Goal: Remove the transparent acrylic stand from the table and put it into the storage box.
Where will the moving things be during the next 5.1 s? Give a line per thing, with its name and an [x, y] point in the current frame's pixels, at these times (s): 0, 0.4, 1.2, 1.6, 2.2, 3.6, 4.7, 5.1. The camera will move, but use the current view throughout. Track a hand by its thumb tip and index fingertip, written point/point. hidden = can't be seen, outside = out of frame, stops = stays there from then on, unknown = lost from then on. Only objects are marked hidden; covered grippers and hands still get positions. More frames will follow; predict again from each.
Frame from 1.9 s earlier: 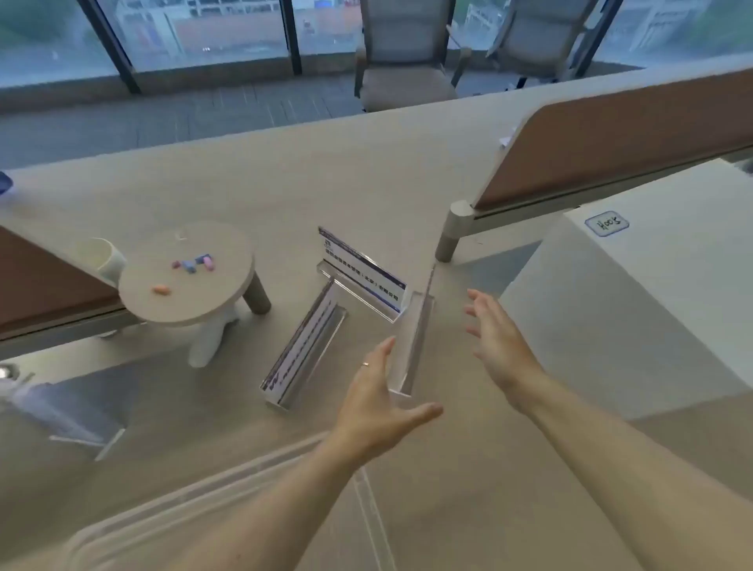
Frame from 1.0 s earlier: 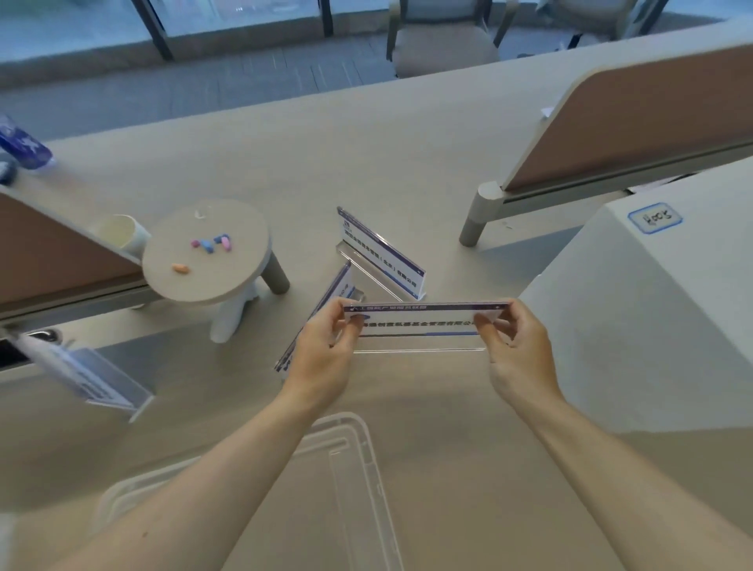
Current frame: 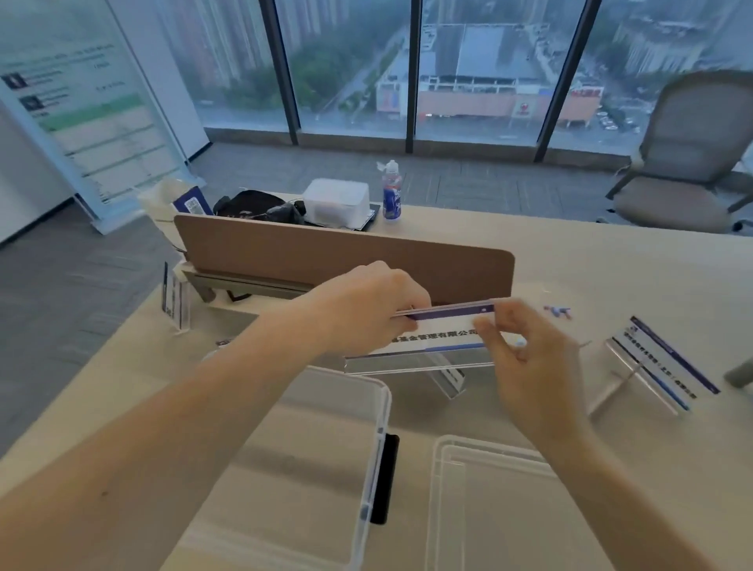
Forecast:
acrylic name card stand: [429, 336] [299, 339] [221, 430] [228, 414] [214, 416] hidden hidden hidden
acrylic name card stand: [614, 391] [614, 391] [614, 391] [614, 391] [614, 391] [614, 391] [596, 409] [629, 381]
left hand: [415, 319]/[421, 329] [296, 314]/[300, 319] [205, 439]/[206, 441] [201, 425]/[213, 420] [200, 426]/[205, 394] [614, 440]/[581, 397] [566, 388]/[569, 383] [593, 348]/[596, 348]
right hand: [479, 318]/[480, 314] [327, 340]/[348, 322] [242, 435]/[251, 432] [226, 434]/[226, 440] [220, 428]/[213, 428] [729, 475]/[720, 466] [642, 422]/[646, 417] [703, 392]/[705, 389]

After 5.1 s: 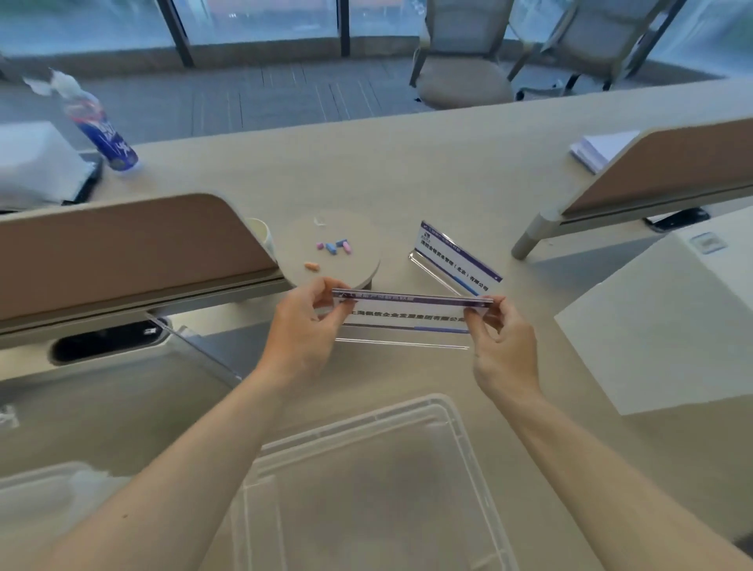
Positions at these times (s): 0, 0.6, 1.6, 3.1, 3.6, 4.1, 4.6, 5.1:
acrylic name card stand: [406, 317] [307, 327] outside outside outside outside stops
left hand: [352, 298]/[352, 298] [210, 312]/[259, 258] outside outside outside [87, 436]/[127, 370] [422, 304]/[414, 299] [432, 248]/[414, 241]
right hand: [468, 308]/[470, 304] [392, 292]/[392, 276] outside outside outside [313, 466]/[339, 418] [547, 358]/[552, 348] [503, 304]/[511, 301]

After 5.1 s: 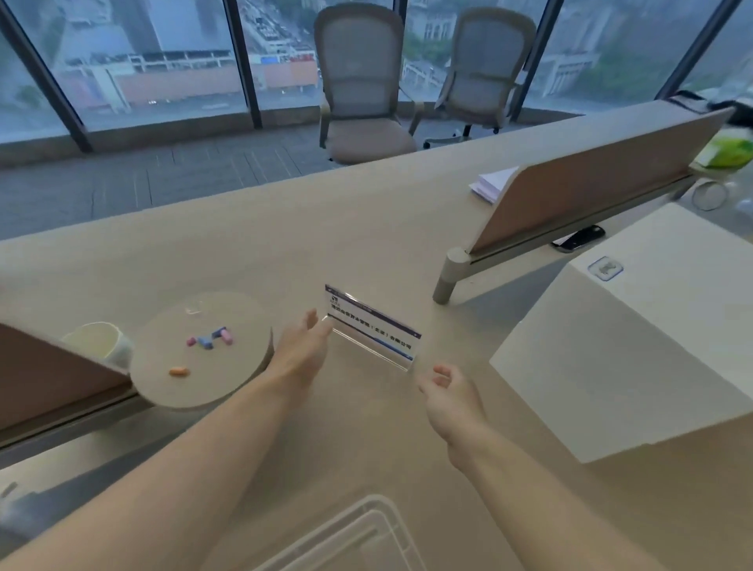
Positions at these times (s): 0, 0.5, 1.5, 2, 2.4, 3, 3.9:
acrylic name card stand: [372, 326] [375, 328] [393, 350] [352, 414] hidden hidden outside
left hand: [330, 319]/[314, 311] [345, 306]/[323, 294] [355, 327]/[331, 284] [303, 373]/[321, 366] unknown
right hand: [420, 372]/[432, 363] [405, 348]/[410, 348] [433, 360]/[423, 358] [420, 388]/[407, 385] unknown

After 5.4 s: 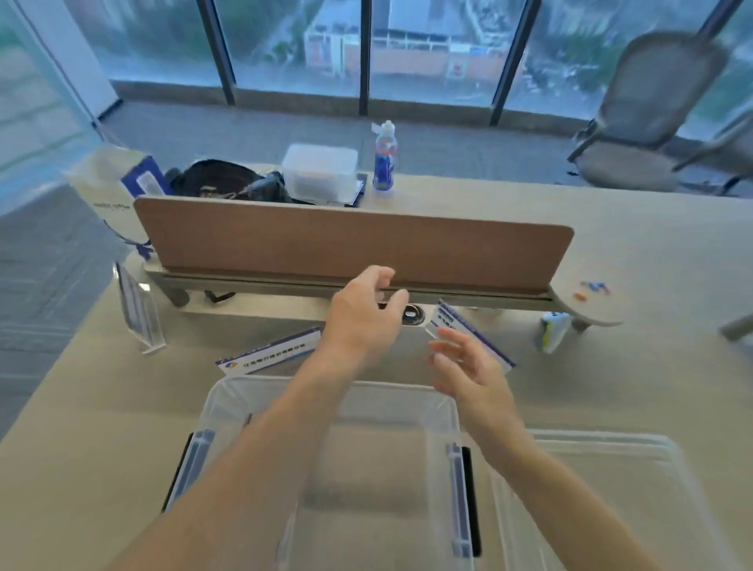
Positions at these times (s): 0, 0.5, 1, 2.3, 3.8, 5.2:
acrylic name card stand: [471, 336] [471, 336] [476, 353] [338, 406] [330, 488] [334, 472]
left hand: [404, 293]/[397, 276] [431, 318]/[435, 313] [442, 332]/[432, 323] [315, 403]/[330, 394] [326, 479]/[316, 498] [215, 319]/[219, 314]
right hand: [436, 361]/[434, 335] [499, 367]/[516, 360] [513, 367]/[514, 369] [395, 388]/[427, 338] [334, 496]/[340, 472] [324, 350]/[319, 338]

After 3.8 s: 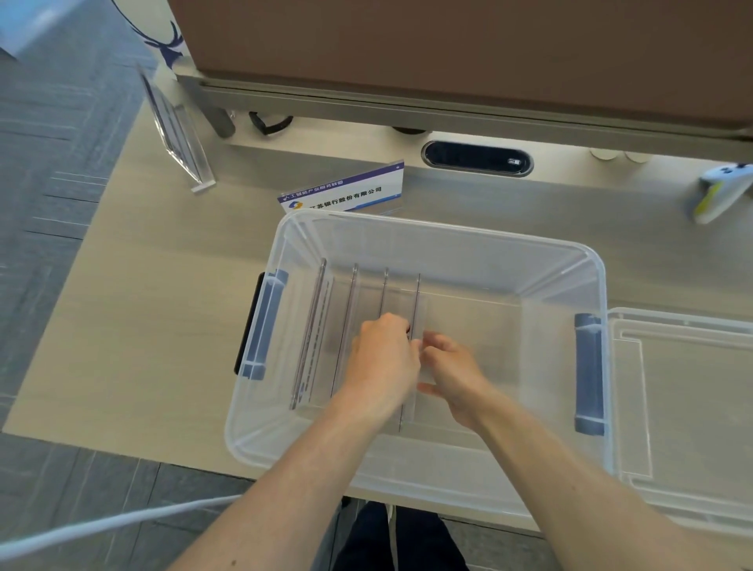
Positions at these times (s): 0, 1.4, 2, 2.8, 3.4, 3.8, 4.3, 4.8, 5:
acrylic name card stand: [344, 192] [344, 192] [344, 192] [316, 196] [316, 183] [302, 87] outside [548, 117] [602, 95]
left hand: [418, 337]/[409, 355] [292, 85]/[294, 85] [298, 188]/[286, 149] [262, 184]/[263, 169] [268, 172]/[269, 168] [235, 70]/[238, 68] outside [544, 84]/[593, 42] outside
right hand: [420, 355]/[422, 333] [457, 157]/[449, 138] [376, 163]/[399, 127] [362, 189]/[360, 184] [363, 175]/[368, 173] [370, 78]/[365, 90] outside outside outside

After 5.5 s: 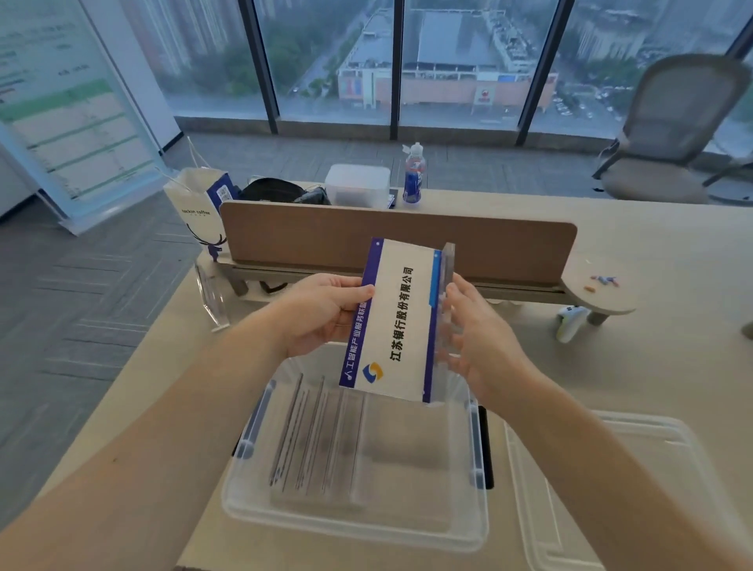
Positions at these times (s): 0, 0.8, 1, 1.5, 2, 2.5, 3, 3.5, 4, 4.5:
acrylic name card stand: [398, 320] [394, 440] [393, 439] [387, 441] [386, 441] [386, 441] [385, 443] [385, 443] hidden hidden
left hand: [374, 292]/[385, 297] [386, 422]/[396, 432] [393, 422]/[397, 437] [390, 424]/[384, 439] [388, 423]/[384, 439] [387, 411]/[376, 423] [352, 426]/[352, 431] [360, 370]/[351, 387] [236, 272]/[237, 291] [167, 254]/[174, 276]
right hand: [448, 285]/[445, 273] [411, 424]/[399, 428] [412, 431]/[400, 433] [398, 429]/[390, 426] [397, 432]/[393, 423] [398, 434]/[390, 424] [398, 436]/[395, 424] [405, 399]/[415, 395] [323, 279]/[341, 269] [198, 291]/[226, 273]

